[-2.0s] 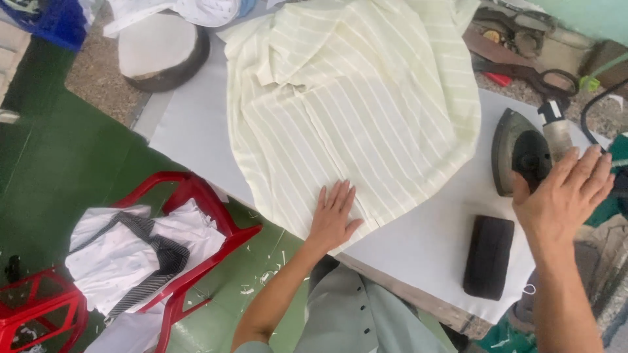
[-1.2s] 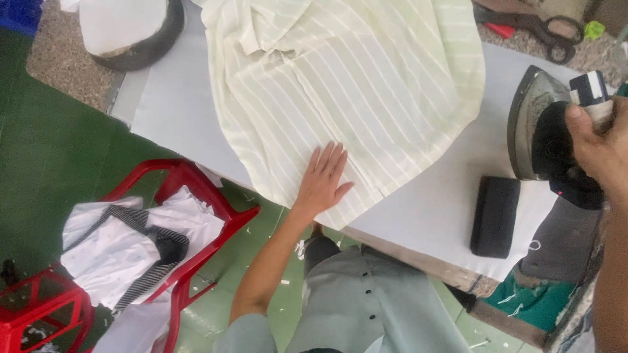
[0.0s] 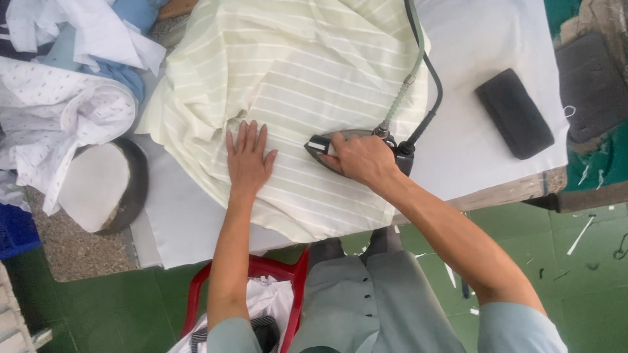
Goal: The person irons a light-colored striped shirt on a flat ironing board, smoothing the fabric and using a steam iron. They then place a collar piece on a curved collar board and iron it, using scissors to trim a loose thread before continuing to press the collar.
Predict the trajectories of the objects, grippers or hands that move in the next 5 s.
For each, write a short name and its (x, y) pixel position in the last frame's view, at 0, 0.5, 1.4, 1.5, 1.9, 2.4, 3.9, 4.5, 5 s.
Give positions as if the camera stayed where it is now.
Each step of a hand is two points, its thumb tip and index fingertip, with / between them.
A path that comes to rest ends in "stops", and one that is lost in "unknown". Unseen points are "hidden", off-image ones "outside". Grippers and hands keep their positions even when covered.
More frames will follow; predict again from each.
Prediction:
pale green striped shirt: (289, 113) (295, 102) (295, 111) (294, 111) (275, 117) (268, 109) (248, 110) (254, 116) (246, 131)
steam iron: (358, 153) (286, 129) (458, 165) (476, 153) (480, 92) (480, 92) (351, 126) (349, 122) (357, 166)
left hand: (277, 149)/(267, 126) (242, 145)/(230, 122) (283, 147)/(276, 123) (293, 144)/(282, 120) (230, 164)/(202, 149) (331, 131)/(326, 104) (368, 213)/(352, 182) (368, 216)/(354, 191) (352, 225)/(352, 215)
right hand: (323, 158)/(343, 149) (252, 130)/(268, 123) (446, 153)/(471, 152) (468, 134)/(494, 141) (483, 68)/(510, 55) (476, 61)/(499, 58) (329, 105)/(349, 104) (330, 94)/(347, 96) (339, 140)/(356, 143)

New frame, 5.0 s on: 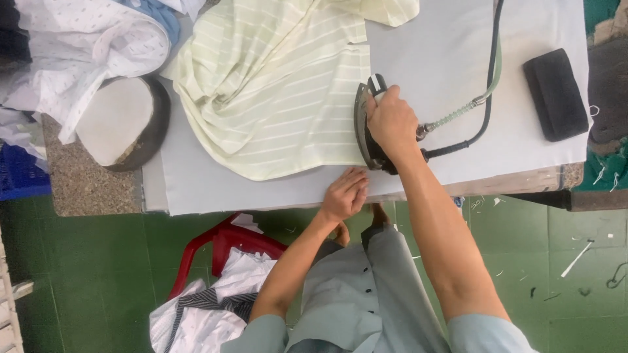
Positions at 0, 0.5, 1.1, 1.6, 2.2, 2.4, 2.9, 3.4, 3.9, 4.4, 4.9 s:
pale green striped shirt: (280, 78) (280, 69) (289, 61) (291, 64) (355, 39) (349, 56) (134, 62) (329, 62) (326, 65) (316, 83) (313, 83)
steam iron: (383, 129) (383, 89) (486, 62) (505, 17) (511, 14) (511, 14) (516, 5) outside stops
left hand: (367, 191)/(368, 183) (388, 156)/(364, 128) (386, 154)/(372, 132) (282, 159)/(289, 166) (344, 142)/(348, 138) (279, 99)/(297, 106) outside (319, 69)/(321, 63) (329, 128)/(333, 117) (201, 126)/(194, 126) (237, 136)/(211, 146)
right hand: (369, 101)/(385, 107) (368, 64)/(385, 68) (477, 28)/(502, 32) outside (379, 116)/(389, 78) (361, 169)/(359, 163) (525, 2)/outside (404, 106)/(433, 41) (338, 98)/(373, 60) (392, 127)/(431, 94) (392, 68)/(381, 49)

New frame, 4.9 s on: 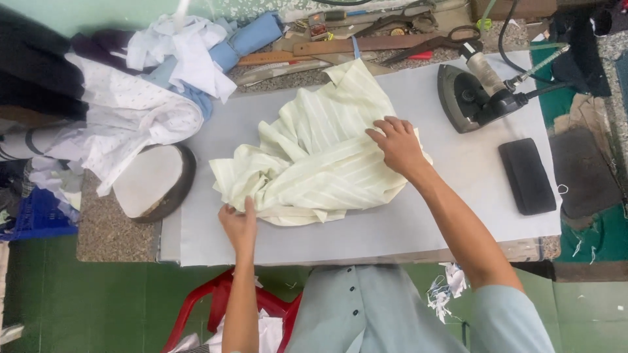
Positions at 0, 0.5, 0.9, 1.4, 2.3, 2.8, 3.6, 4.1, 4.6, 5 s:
pale green striped shirt: (319, 157) (319, 157) (289, 124) (274, 89) (290, 100) (266, 92) (289, 101) (283, 107) (289, 117) (290, 132)
oval padded collar board: (154, 182) (154, 182) (154, 182) (154, 182) (174, 213) (392, 212) (378, 208) (385, 194) stops
left hand: (252, 201)/(229, 208) (239, 201)/(242, 201) (130, 86)/(131, 85) (207, 160)/(211, 158) (151, 241)/(150, 236) (367, 187)/(359, 180) (296, 161)/(295, 163) (268, 187)/(273, 189) (326, 215)/(303, 192) (408, 218)/(390, 188)
right hand: (384, 149)/(375, 134) (404, 139)/(403, 135) (442, 66)/(435, 71) (426, 156)/(420, 152) (421, 171)/(430, 177) (335, 93)/(330, 83) (412, 196)/(428, 192) (394, 191)/(390, 189) (468, 144)/(465, 135) (468, 80)/(482, 73)

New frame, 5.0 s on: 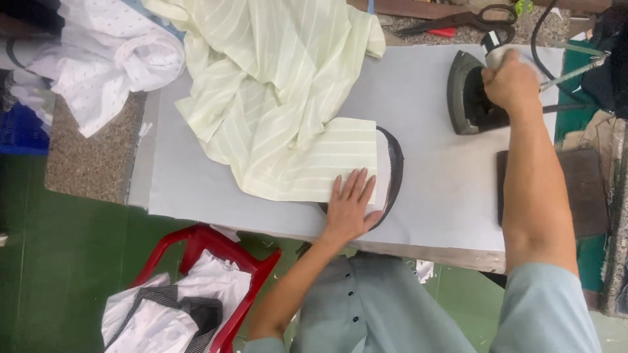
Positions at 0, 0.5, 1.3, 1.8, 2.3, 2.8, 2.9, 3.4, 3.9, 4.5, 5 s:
pale green striped shirt: (275, 93) (274, 90) (276, 87) (284, 93) (276, 92) (280, 87) (280, 86) (269, 87) (266, 99) (278, 88) (288, 80)
steam iron: (483, 93) (458, 145) (454, 155) (467, 142) (467, 142) (459, 142) (460, 140) (378, 155) (370, 171) (387, 195) (466, 155)
left hand: (383, 209)/(372, 175) (349, 175)/(352, 150) (380, 200)/(373, 164) (385, 218)/(374, 181) (379, 206)/(370, 174) (389, 197)/(381, 158) (389, 197)/(380, 160) (382, 224)/(370, 190) (353, 226)/(346, 194) (329, 215)/(304, 180) (405, 183)/(383, 151)
right hand: (488, 70)/(506, 65) (369, 206)/(376, 180) (423, 112)/(421, 98) (357, 125)/(373, 111) (403, 125)/(415, 107) (463, 148)/(480, 121) (455, 126)/(477, 106) (365, 131)/(383, 125) (360, 145)/(380, 148) (367, 196)/(382, 185) (444, 101)/(458, 95)

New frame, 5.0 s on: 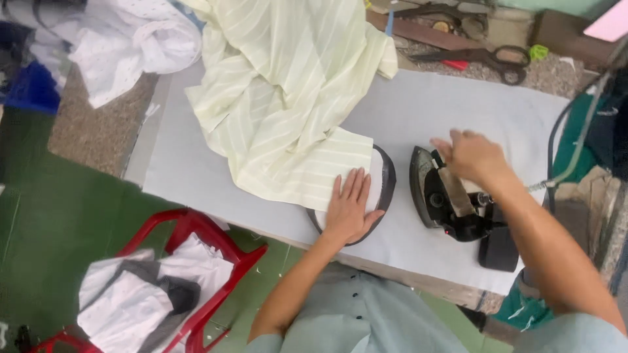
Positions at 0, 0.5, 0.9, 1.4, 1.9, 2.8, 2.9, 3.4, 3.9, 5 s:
pale green striped shirt: (289, 93) (292, 85) (295, 101) (280, 105) (280, 105) (276, 111) (276, 112) (271, 117) (271, 118) (277, 102)
large dark tailor scissors: (481, 57) (479, 54) (426, 108) (285, 207) (323, 224) (349, 256) (349, 257) (350, 249) (351, 247) (462, 113)
left hand: (386, 211)/(371, 176) (385, 209)/(374, 179) (401, 185)/(367, 153) (293, 186)/(304, 191) (334, 212)/(342, 220) (341, 216)/(355, 178) (341, 217)/(354, 178) (341, 219)/(351, 173) (340, 218)/(355, 176) (344, 223)/(352, 171)
right hand: (438, 138)/(453, 133) (434, 55)/(436, 43) (424, 110)/(418, 93) (444, 221)/(453, 205) (323, 275)/(337, 244) (343, 288)/(339, 289) (345, 288)/(338, 291) (358, 268)/(344, 296) (355, 265)/(343, 284) (444, 146)/(472, 153)

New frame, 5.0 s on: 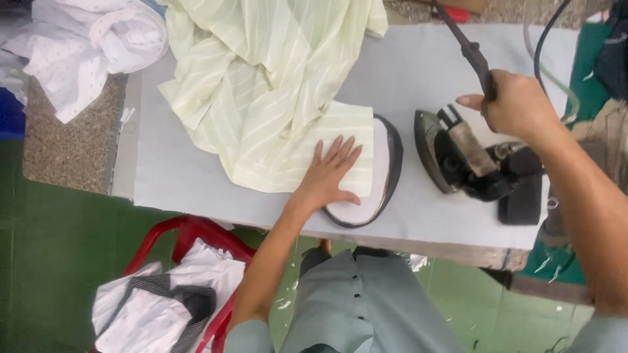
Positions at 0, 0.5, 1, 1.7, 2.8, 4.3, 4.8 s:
pale green striped shirt: (267, 78) (281, 67) (281, 72) (276, 124) (276, 124) (297, 108) (293, 96)
steam iron: (459, 155) (459, 155) (459, 155) (459, 155) (350, 182) (383, 109) (452, 128)
large dark tailor scissors: (476, 59) (460, 1) (471, 15) stops
left hand: (357, 202)/(359, 145) (379, 188)/(359, 152) (376, 205)/(363, 170) (326, 228)/(310, 208) (318, 249)/(291, 240) (392, 204)/(369, 183) (363, 224)/(344, 203)
right hand: (459, 100)/(490, 104) (465, 41)/(478, 8) (586, 173)/(615, 166) (466, 185)/(489, 154) (315, 201)/(330, 185) (358, 84)/(380, 76) (436, 102)/(459, 96)

